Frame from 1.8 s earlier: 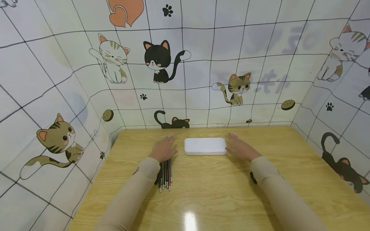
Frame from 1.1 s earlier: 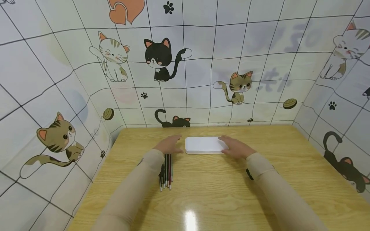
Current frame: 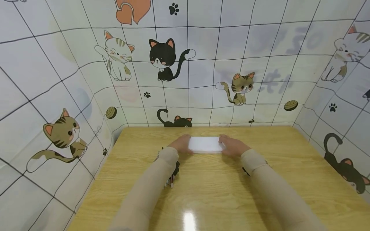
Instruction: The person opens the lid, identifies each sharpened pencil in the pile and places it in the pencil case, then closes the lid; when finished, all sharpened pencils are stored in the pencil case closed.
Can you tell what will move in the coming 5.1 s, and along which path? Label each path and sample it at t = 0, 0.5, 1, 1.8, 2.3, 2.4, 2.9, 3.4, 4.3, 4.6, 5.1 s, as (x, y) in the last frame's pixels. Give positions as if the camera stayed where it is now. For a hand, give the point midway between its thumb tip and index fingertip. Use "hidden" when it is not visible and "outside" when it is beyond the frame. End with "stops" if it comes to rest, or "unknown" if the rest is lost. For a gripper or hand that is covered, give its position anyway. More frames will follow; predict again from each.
right hand: (224, 147) (221, 145) (218, 145) (217, 145) (217, 147) (218, 145) (218, 145) (220, 146) (224, 138) (224, 133) (225, 127)

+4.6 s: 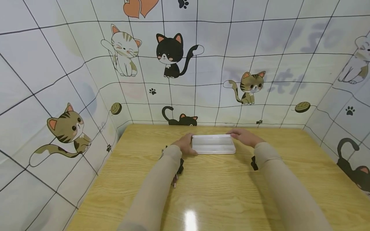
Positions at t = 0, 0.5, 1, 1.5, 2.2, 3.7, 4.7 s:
left hand: (199, 144) (198, 145) (197, 145) (198, 146) (199, 146) (199, 145) (181, 141)
right hand: (231, 134) (232, 127) (231, 123) (231, 120) (232, 120) (233, 147) unknown

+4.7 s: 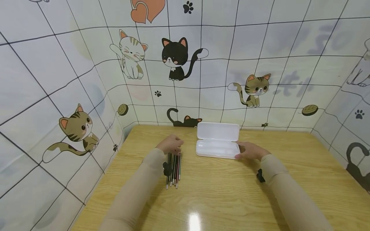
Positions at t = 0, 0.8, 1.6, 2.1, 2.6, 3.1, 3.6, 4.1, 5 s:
gray-green pencil: (180, 166) (180, 166) (182, 168) (184, 169) (187, 170) (186, 169) (187, 158) (189, 144) (198, 134)
left hand: (185, 142) (184, 149) (189, 154) (190, 165) (194, 166) (193, 165) (195, 154) (195, 139) (203, 132)

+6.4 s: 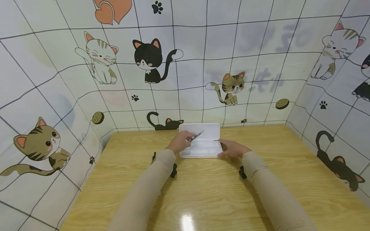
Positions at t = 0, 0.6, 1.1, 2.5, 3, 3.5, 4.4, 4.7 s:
gray-green pencil: (192, 139) (195, 143) (195, 147) stops
left hand: (196, 140) (198, 143) (198, 147) (170, 144) (166, 150) (165, 153) (175, 161) (175, 167)

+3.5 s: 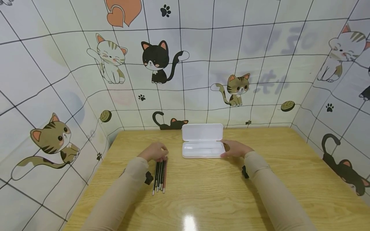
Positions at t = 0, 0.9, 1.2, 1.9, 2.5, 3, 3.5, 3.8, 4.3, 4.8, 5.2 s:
red pencil: (165, 174) (170, 175) (171, 174) (171, 174) (171, 174) (170, 172) (169, 165) (169, 158) (170, 151) (175, 142) (181, 136)
left hand: (170, 152) (180, 160) (179, 166) (179, 167) (178, 168) (178, 166) (177, 158) (177, 152) (177, 144) (181, 137) (186, 131)

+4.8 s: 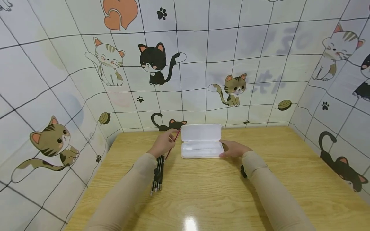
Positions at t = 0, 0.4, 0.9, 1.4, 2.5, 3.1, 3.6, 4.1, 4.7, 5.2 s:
red pencil: (173, 142) (179, 137) (184, 132) (188, 129) (194, 133) (197, 136) (202, 142) (203, 146) (200, 149) (200, 149)
left hand: (179, 137) (184, 131) (188, 129) (192, 127) (198, 131) (202, 136) (206, 143) (206, 146) (195, 143) (176, 143)

